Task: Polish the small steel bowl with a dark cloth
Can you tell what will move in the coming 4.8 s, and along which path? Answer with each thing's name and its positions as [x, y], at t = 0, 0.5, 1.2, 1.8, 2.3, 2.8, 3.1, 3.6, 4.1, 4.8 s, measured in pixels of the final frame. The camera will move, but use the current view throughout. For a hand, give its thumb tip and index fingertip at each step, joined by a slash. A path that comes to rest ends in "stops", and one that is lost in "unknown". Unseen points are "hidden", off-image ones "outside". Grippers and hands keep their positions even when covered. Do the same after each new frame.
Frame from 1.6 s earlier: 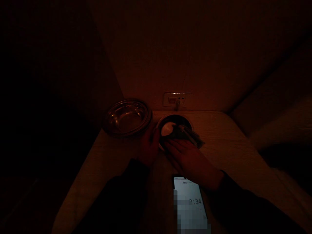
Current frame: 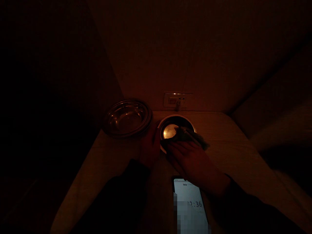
right hand: [170, 157]/[165, 148] [171, 158]/[165, 147] [171, 159]/[165, 146] [169, 159]/[162, 144] [171, 156]/[166, 140] [170, 156]/[165, 141] [169, 155]/[165, 141] [169, 157]/[167, 140] [171, 154]/[166, 141] [172, 157]/[168, 145]

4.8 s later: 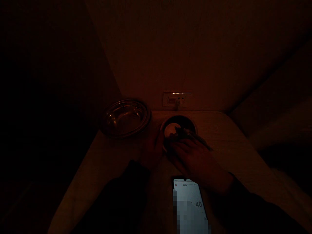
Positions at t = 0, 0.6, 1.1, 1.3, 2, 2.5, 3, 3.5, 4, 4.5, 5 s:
right hand: [171, 157]/[168, 145] [169, 157]/[165, 142] [169, 157]/[165, 142] [168, 156]/[165, 139] [169, 156]/[164, 140] [171, 158]/[167, 146] [172, 155]/[168, 141] [170, 153]/[166, 138] [172, 155]/[166, 143] [170, 154]/[165, 138] [170, 157]/[166, 143]

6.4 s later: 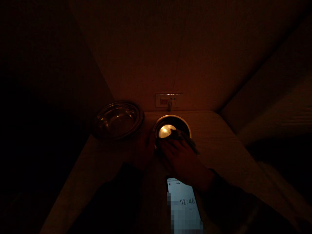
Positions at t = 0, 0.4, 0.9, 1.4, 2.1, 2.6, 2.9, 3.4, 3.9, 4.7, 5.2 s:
right hand: [161, 157]/[158, 143] [162, 158]/[158, 144] [162, 157]/[157, 143] [165, 161]/[161, 150] [164, 161]/[159, 149] [162, 155]/[158, 142] [165, 158]/[161, 148] [164, 156]/[161, 147] [163, 153]/[157, 136] [164, 157]/[157, 140] [167, 158]/[160, 145]

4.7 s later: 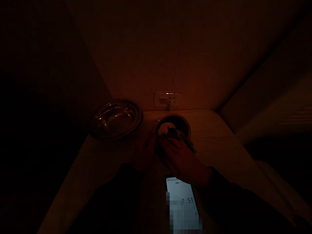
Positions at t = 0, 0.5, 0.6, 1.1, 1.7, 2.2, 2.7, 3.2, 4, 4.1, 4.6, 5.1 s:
dark polishing cloth: [178, 136] [181, 136] [182, 135] [178, 135] [185, 136] [178, 135] [182, 135] [179, 134] [180, 135] [181, 134] [177, 135] [183, 136]
left hand: [155, 133]/[160, 132] [152, 133]/[155, 127] [152, 132]/[155, 127] [158, 134]/[161, 127] [155, 133]/[159, 130] [157, 135]/[160, 129] [153, 133]/[156, 128] [152, 133]/[155, 127] [152, 133]/[155, 130] stops
right hand: [163, 156]/[157, 140] [167, 158]/[159, 144] [168, 158]/[160, 144] [162, 154]/[159, 137] [169, 155]/[163, 142] [163, 153]/[157, 138] [167, 156]/[159, 142] [164, 155]/[159, 141] [164, 155]/[157, 141] [165, 155]/[159, 143] [160, 156]/[155, 140] [165, 157]/[161, 145]

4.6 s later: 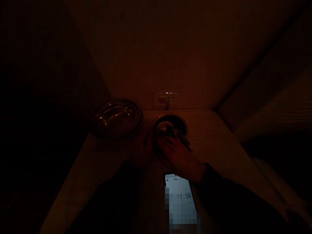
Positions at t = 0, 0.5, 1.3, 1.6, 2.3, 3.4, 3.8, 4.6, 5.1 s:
dark polishing cloth: [176, 134] [181, 134] [180, 134] [177, 134] [181, 132] [178, 132] [178, 133] [179, 133] [184, 134]
left hand: [152, 131]/[156, 129] [151, 131]/[155, 130] [151, 130]/[155, 127] [156, 133]/[157, 127] [153, 133]/[156, 136] [154, 134]/[157, 131] [154, 133]/[157, 132] [154, 133]/[157, 132] [153, 133]/[156, 128]
right hand: [159, 154]/[154, 139] [164, 155]/[160, 143] [164, 154]/[159, 141] [162, 151]/[158, 137] [165, 153]/[160, 139] [162, 152]/[157, 138] [163, 153]/[157, 139] [164, 153]/[157, 139] [172, 153]/[162, 144]

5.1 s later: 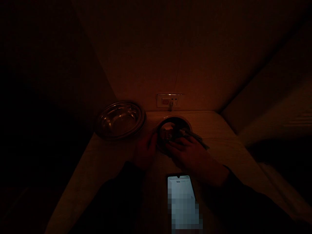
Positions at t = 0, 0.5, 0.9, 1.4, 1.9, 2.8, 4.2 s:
dark polishing cloth: [187, 136] [179, 134] [187, 134] [183, 133] [189, 133] stops
left hand: [156, 134]/[159, 129] [160, 136]/[162, 129] [156, 135]/[160, 135] [159, 135]/[163, 135] [161, 136]/[165, 139] [161, 138]/[165, 141] [163, 139]/[169, 139]
right hand: [174, 155]/[165, 145] [165, 151]/[161, 137] [173, 154]/[165, 144] [164, 144]/[160, 133] [169, 142]/[165, 137] [172, 144]/[165, 140] [173, 143]/[166, 137]

